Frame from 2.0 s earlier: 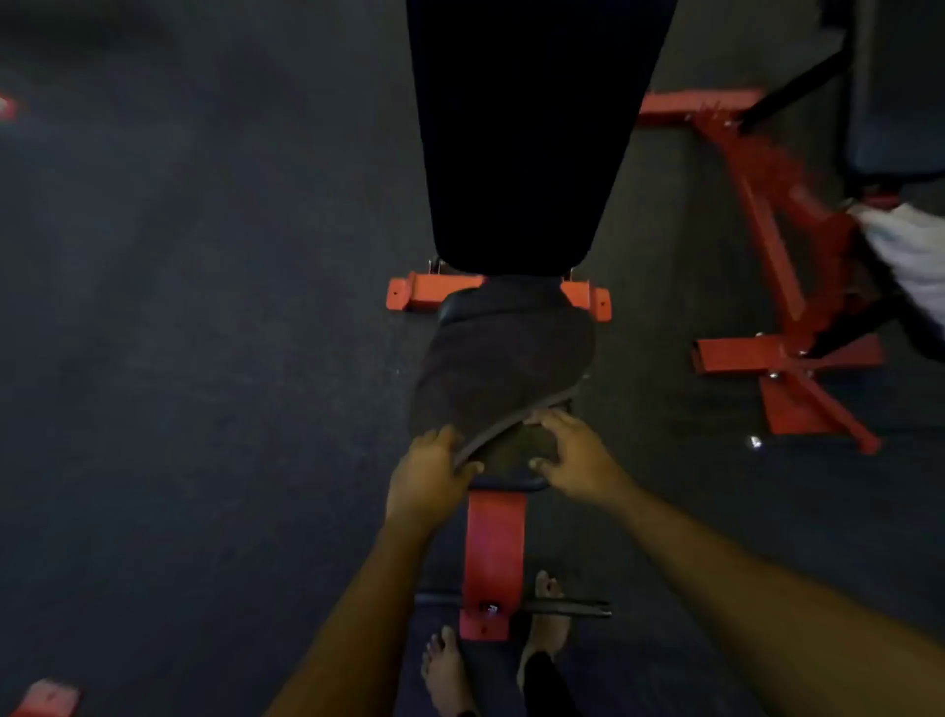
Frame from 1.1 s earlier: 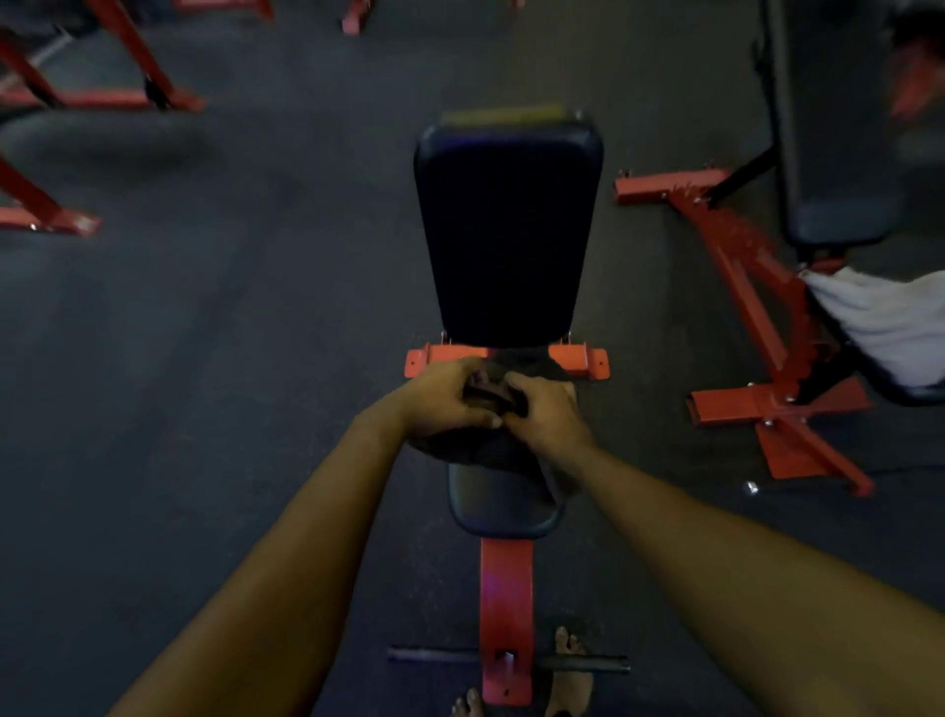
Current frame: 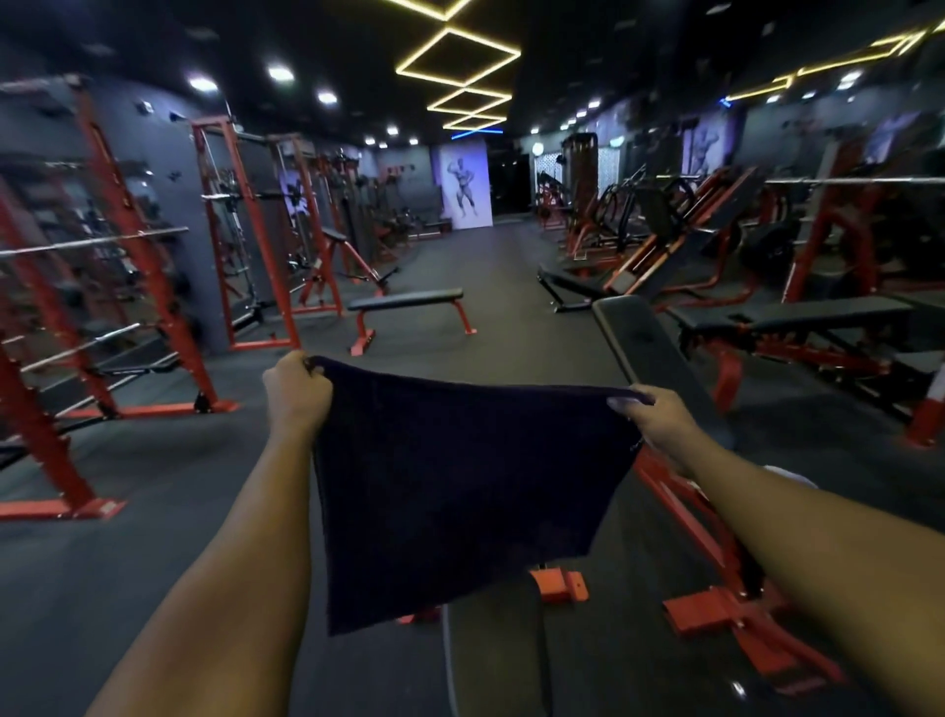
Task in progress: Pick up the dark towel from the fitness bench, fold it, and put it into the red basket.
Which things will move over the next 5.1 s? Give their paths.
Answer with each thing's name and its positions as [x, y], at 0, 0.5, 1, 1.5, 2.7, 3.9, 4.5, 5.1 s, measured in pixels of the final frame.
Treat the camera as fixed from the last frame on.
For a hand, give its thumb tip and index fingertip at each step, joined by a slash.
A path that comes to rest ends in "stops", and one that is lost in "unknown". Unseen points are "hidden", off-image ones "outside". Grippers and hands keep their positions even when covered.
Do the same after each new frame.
dark towel: [465, 480] [491, 553] [476, 525] [495, 554] [493, 621] [500, 596] outside hidden
left hand: [313, 369]/[316, 372] [413, 390]/[403, 394] [439, 408]/[452, 405] [414, 468]/[412, 467] [445, 630]/[445, 634] [470, 573]/[460, 570] [687, 653]/[675, 633] outside
right hand: [611, 406]/[610, 407] [523, 398]/[521, 407] [473, 447]/[466, 435] [537, 438]/[527, 429] [543, 621]/[544, 627] [536, 587]/[547, 584] outside unknown

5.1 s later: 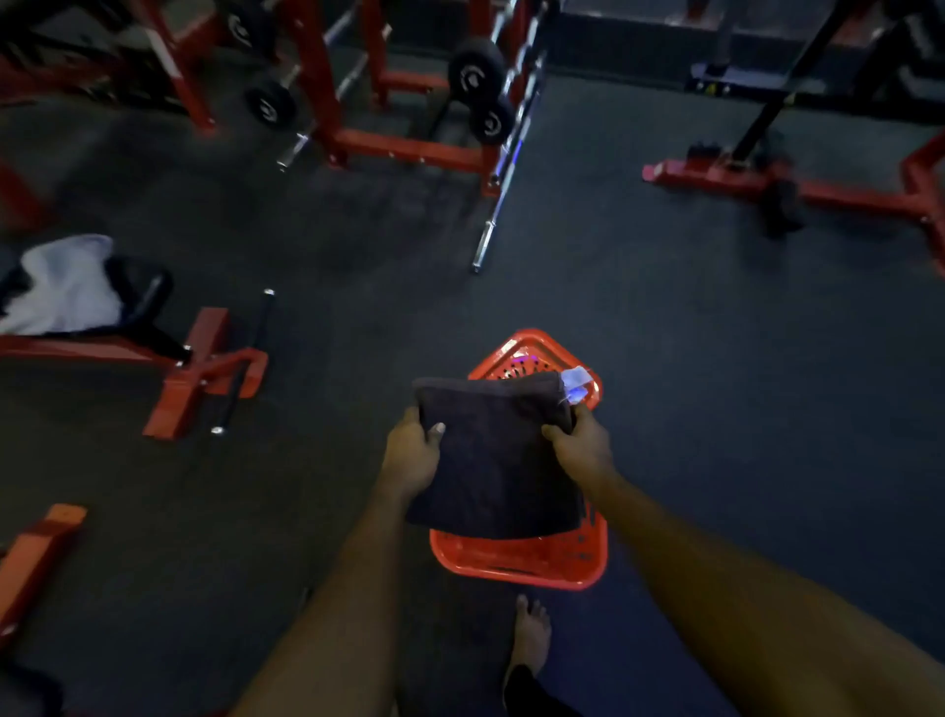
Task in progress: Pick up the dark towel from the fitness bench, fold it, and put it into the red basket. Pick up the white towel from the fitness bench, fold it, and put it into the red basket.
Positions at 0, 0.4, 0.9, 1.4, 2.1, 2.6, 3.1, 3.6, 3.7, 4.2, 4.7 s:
dark towel: [495, 455] [517, 496] [504, 510] stops
white towel: [64, 287] [64, 287] [64, 287] [64, 287] [80, 285] [130, 334] outside outside outside outside outside
left hand: [438, 426]/[426, 417] [478, 447]/[455, 434] [306, 346]/[300, 338] outside outside [45, 271]/[42, 279] outside outside outside outside outside
right hand: [549, 433]/[554, 418] [578, 458]/[592, 465] [410, 337]/[407, 343] [97, 246]/[84, 251] [44, 214]/[51, 210] [69, 250]/[73, 252] outside outside outside outside outside

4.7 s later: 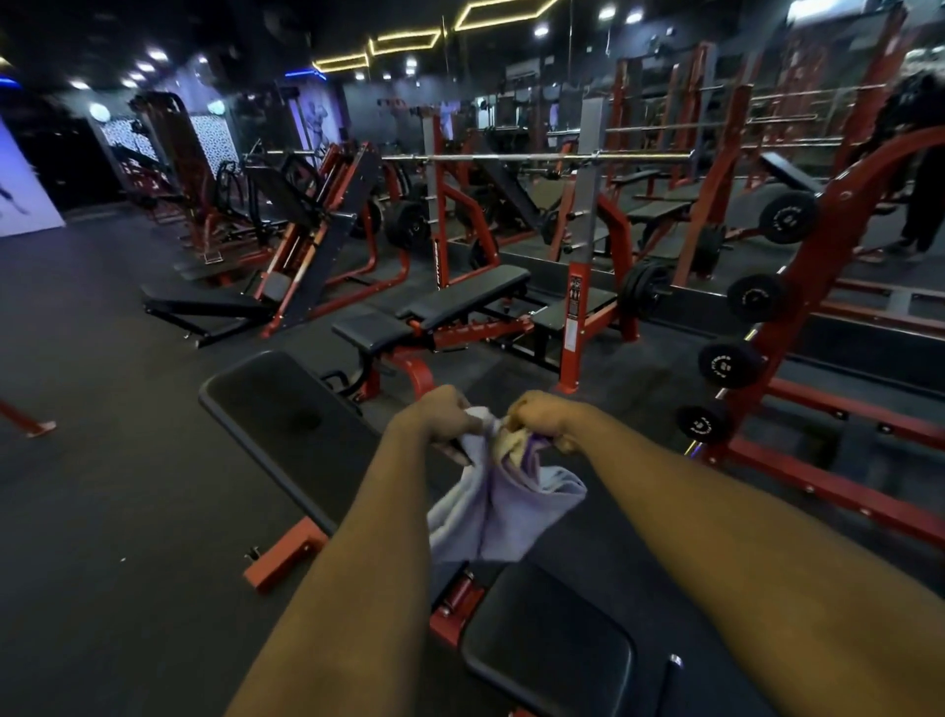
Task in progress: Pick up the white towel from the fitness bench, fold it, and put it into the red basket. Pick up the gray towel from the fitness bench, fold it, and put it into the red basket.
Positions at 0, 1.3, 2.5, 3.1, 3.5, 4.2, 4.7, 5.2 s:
white towel: [499, 495] [581, 444] hidden hidden hidden hidden hidden hidden
left hand: [483, 429]/[472, 437] [520, 386]/[519, 373] unknown
right hand: [515, 435]/[510, 439] [651, 407]/[663, 404] unknown

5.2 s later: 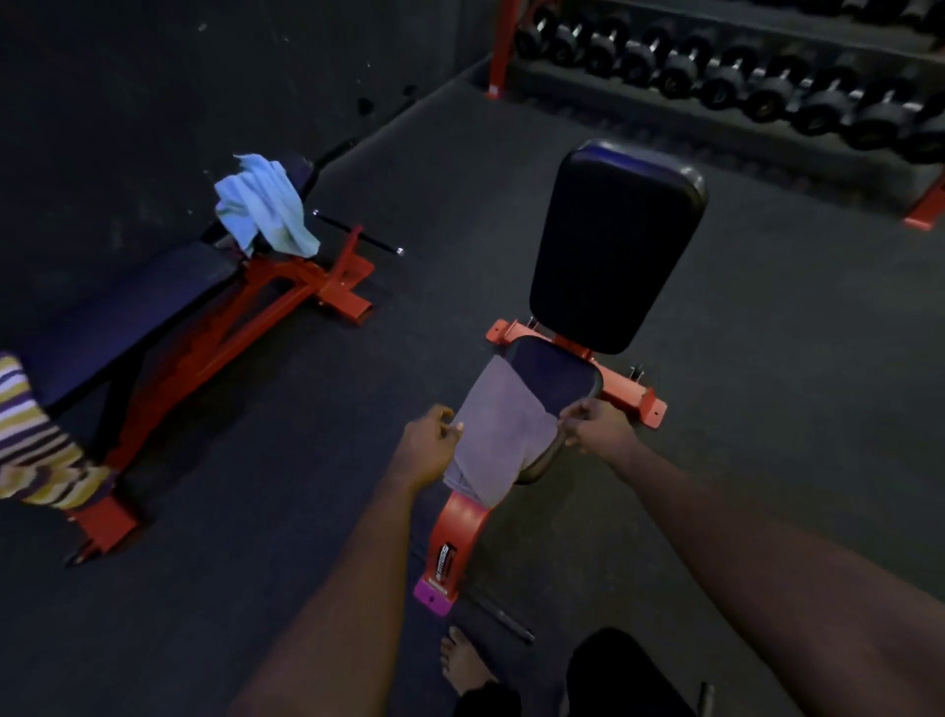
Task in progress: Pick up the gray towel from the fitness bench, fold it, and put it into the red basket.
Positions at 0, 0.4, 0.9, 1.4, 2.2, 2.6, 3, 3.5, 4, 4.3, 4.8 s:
gray towel: [499, 430] [499, 430] [506, 428] [567, 362] [510, 261] [502, 201] [516, 301] [506, 245] [482, 244] [429, 290] [238, 558]
left hand: [460, 426]/[450, 419] [484, 394]/[480, 391] [472, 373]/[488, 341] [538, 310]/[526, 300] [455, 163]/[426, 154] [329, 96]/[321, 102] [415, 147]/[372, 145] [497, 107]/[503, 84] [456, 194]/[438, 184] [392, 242]/[364, 238] outside
right hand: [562, 427]/[562, 424] [536, 410]/[543, 398] [527, 378]/[531, 376] [597, 282]/[588, 287] [723, 191]/[715, 200] [724, 149]/[721, 168] [612, 144]/[626, 159] [542, 170]/[536, 142] [579, 139]/[574, 126] [520, 184]/[513, 173] [191, 517]/[168, 518]

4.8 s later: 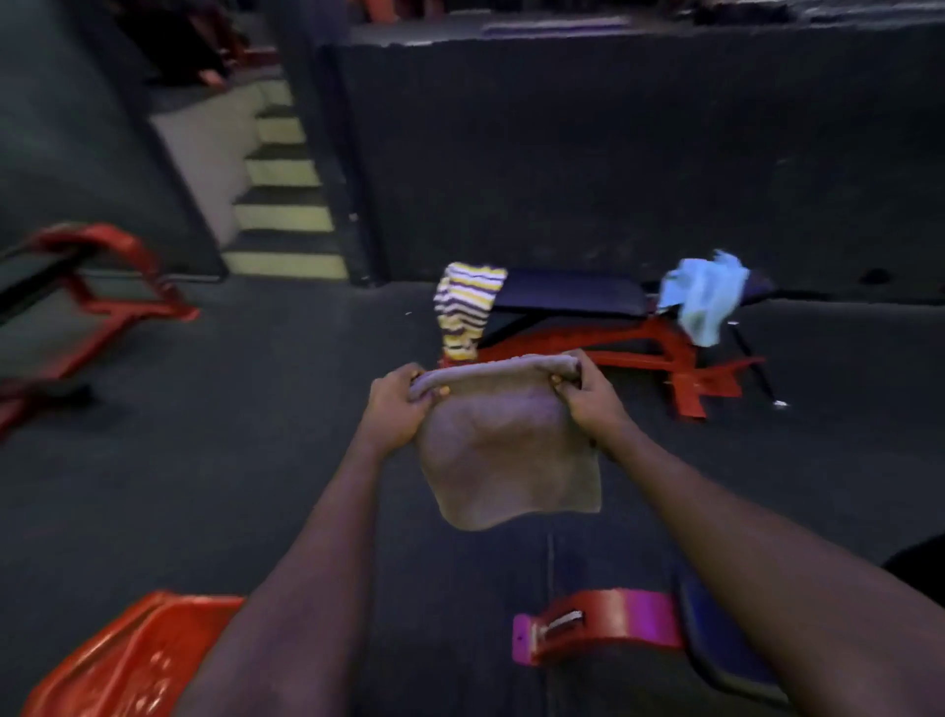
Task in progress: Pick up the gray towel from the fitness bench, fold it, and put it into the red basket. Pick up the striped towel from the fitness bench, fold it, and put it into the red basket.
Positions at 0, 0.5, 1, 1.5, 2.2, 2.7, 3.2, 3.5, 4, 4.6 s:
gray towel: [509, 441] [278, 523] [241, 687] outside stops
left hand: [444, 392]/[429, 397] [97, 522]/[64, 542] [47, 716]/outside outside outside [228, 331]/[228, 346] [386, 242]/[384, 252] [417, 232]/[416, 238] [438, 244]/[432, 251] [446, 282]/[442, 284]
right hand: [558, 384]/[554, 373] [210, 450]/[208, 445] [133, 595]/[125, 594] [134, 613]/[136, 606] [120, 455]/[113, 460] [337, 321]/[329, 323] [459, 251]/[456, 254] [479, 237]/[477, 240] [479, 254]/[481, 258] [483, 294]/[485, 297]

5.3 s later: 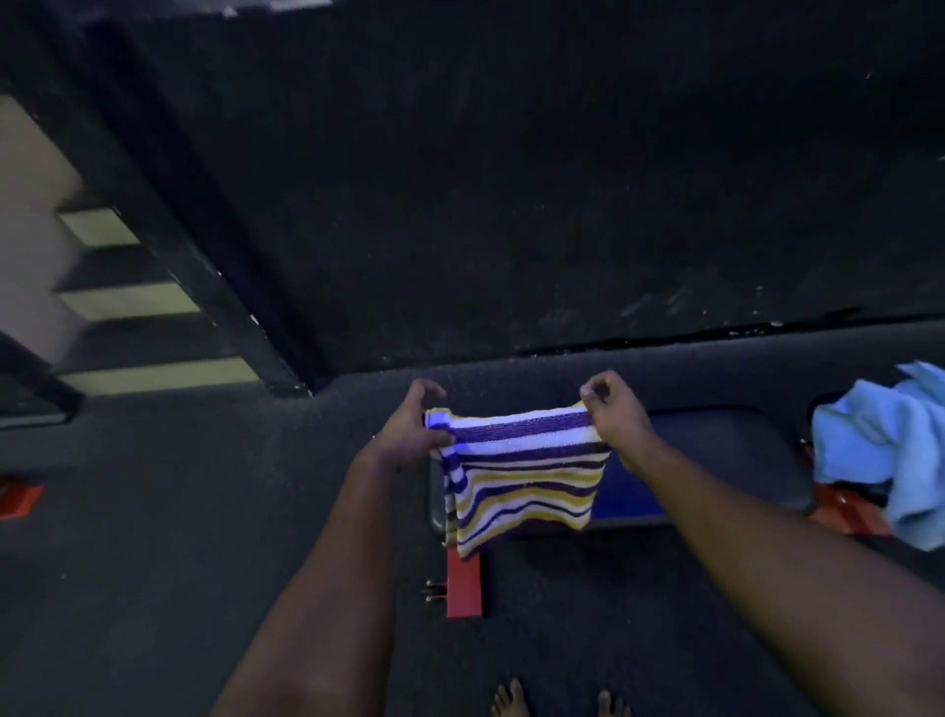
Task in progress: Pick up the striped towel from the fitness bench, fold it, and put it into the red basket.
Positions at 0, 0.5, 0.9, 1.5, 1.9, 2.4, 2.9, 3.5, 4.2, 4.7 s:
purple, yellow and white striped towel: [520, 473] [568, 423] [563, 458] [427, 397] [297, 590] outside hidden hidden hidden hidden
left hand: [450, 442]/[444, 406] [509, 384]/[476, 375] [491, 409]/[492, 371] [333, 361]/[337, 347] [86, 673]/[69, 656] unknown
right hand: [583, 388]/[585, 395] [615, 311]/[608, 345] [649, 364]/[645, 341] [537, 377]/[526, 365] [369, 428]/[359, 435] outside unknown

